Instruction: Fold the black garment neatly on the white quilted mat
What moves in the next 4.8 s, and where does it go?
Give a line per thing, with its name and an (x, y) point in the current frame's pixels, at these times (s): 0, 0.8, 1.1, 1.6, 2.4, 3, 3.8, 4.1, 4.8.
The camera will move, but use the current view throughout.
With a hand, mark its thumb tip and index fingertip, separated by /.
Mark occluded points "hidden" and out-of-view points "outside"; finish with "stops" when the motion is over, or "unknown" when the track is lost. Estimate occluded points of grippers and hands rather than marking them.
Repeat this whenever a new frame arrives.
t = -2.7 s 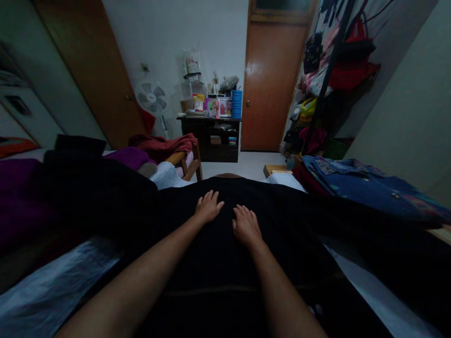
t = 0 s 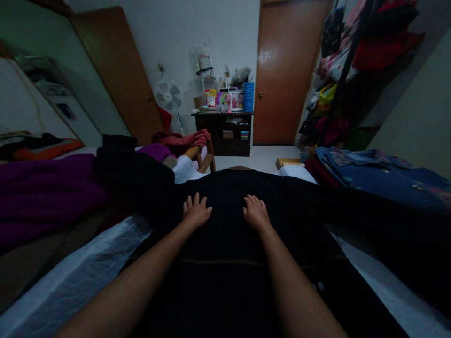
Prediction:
left hand: (214, 208)/(207, 199) (236, 219)/(231, 206) (213, 220)/(204, 207) (217, 226)/(211, 214) (247, 231)/(239, 214) (241, 222)/(240, 213) (248, 228)/(240, 211) unknown
right hand: (245, 209)/(245, 199) (240, 211)/(236, 201) (239, 211)/(238, 200) (239, 209)/(246, 199) (260, 205)/(266, 197) (256, 207)/(256, 196) (248, 206)/(252, 196) (248, 200)/(254, 191) (242, 194)/(245, 185)

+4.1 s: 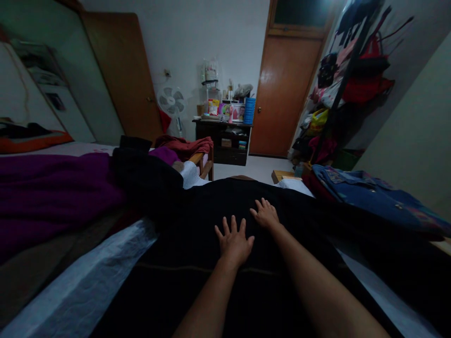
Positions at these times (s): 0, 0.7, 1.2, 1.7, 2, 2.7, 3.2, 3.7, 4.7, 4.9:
right hand: (251, 209)/(256, 201) (245, 202)/(247, 194) (249, 196)/(256, 187) (252, 193)/(262, 188) (252, 194)/(261, 188) (257, 194)/(261, 191) (259, 195)/(261, 194) (258, 196)/(261, 194) (259, 202)/(262, 198) (259, 211)/(266, 204)

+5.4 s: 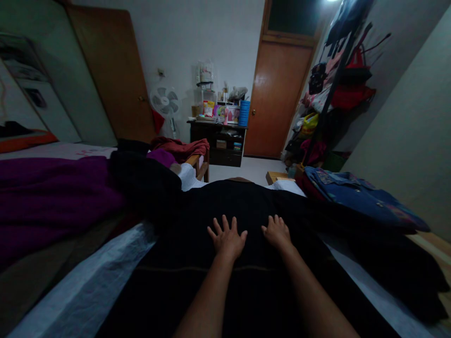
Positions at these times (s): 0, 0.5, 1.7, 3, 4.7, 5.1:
left hand: (245, 232)/(234, 218) (242, 229)/(233, 219) (235, 202)/(226, 194) (228, 196)/(226, 190) unknown
right hand: (262, 226)/(269, 216) (251, 230)/(254, 219) (249, 231)/(247, 219) stops

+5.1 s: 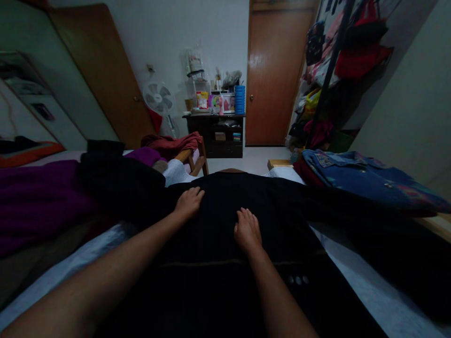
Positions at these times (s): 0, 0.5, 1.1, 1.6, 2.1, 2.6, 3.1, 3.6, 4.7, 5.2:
black garment: (223, 240) (223, 240) (223, 240) (223, 240) (223, 240) (223, 240) (223, 240) (223, 240) (222, 257) (221, 264)
left hand: (198, 200)/(203, 193) (202, 220)/(196, 208) (194, 253)/(192, 234) (199, 293)/(201, 263) (222, 321)/(222, 281) outside/(205, 306) outside outside/(177, 308) (253, 307)/(246, 269) (253, 311)/(247, 271)
right hand: (238, 224)/(237, 212) (233, 223)/(240, 212) (231, 232)/(237, 217) (233, 285)/(234, 257) (239, 321)/(239, 283) outside/(256, 312) outside outside (337, 293)/(335, 270) (374, 277)/(372, 265)

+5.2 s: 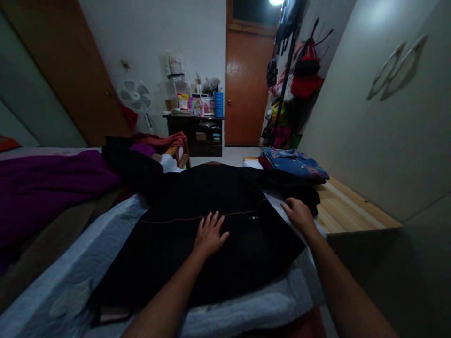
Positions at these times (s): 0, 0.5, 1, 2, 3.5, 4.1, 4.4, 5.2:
black garment: (209, 214) (210, 215) (210, 213) (201, 219) (197, 223) stops
right hand: (282, 204)/(285, 202) (306, 196)/(309, 189) (294, 181)/(291, 173) (244, 255)/(233, 254) (233, 257)/(224, 251) (236, 238)/(232, 237) (249, 220)/(245, 211) (252, 224)/(248, 218)

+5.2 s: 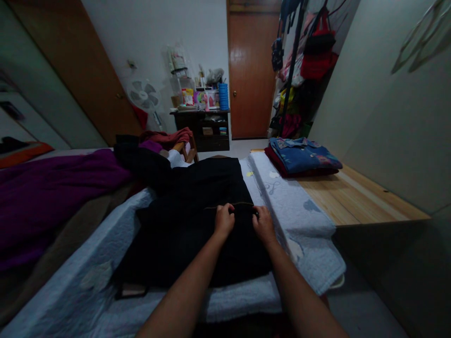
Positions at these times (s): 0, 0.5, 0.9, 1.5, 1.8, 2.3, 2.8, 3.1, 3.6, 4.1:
left hand: (232, 215)/(234, 210) (242, 214)/(246, 211) (246, 226)/(248, 216) (245, 227)/(246, 216) (244, 227)/(245, 214) (243, 227)/(244, 214) (242, 225)/(241, 213) (238, 225)/(238, 214) (231, 249)/(234, 233) (233, 252)/(236, 240)
right hand: (256, 215)/(252, 209) (256, 215)/(251, 212) (257, 215)/(254, 211) (258, 217)/(253, 208) (259, 219)/(254, 208) (259, 210)/(254, 208) (250, 206)/(250, 212) (251, 208)/(253, 208) (251, 213)/(255, 208) (256, 236)/(259, 220)

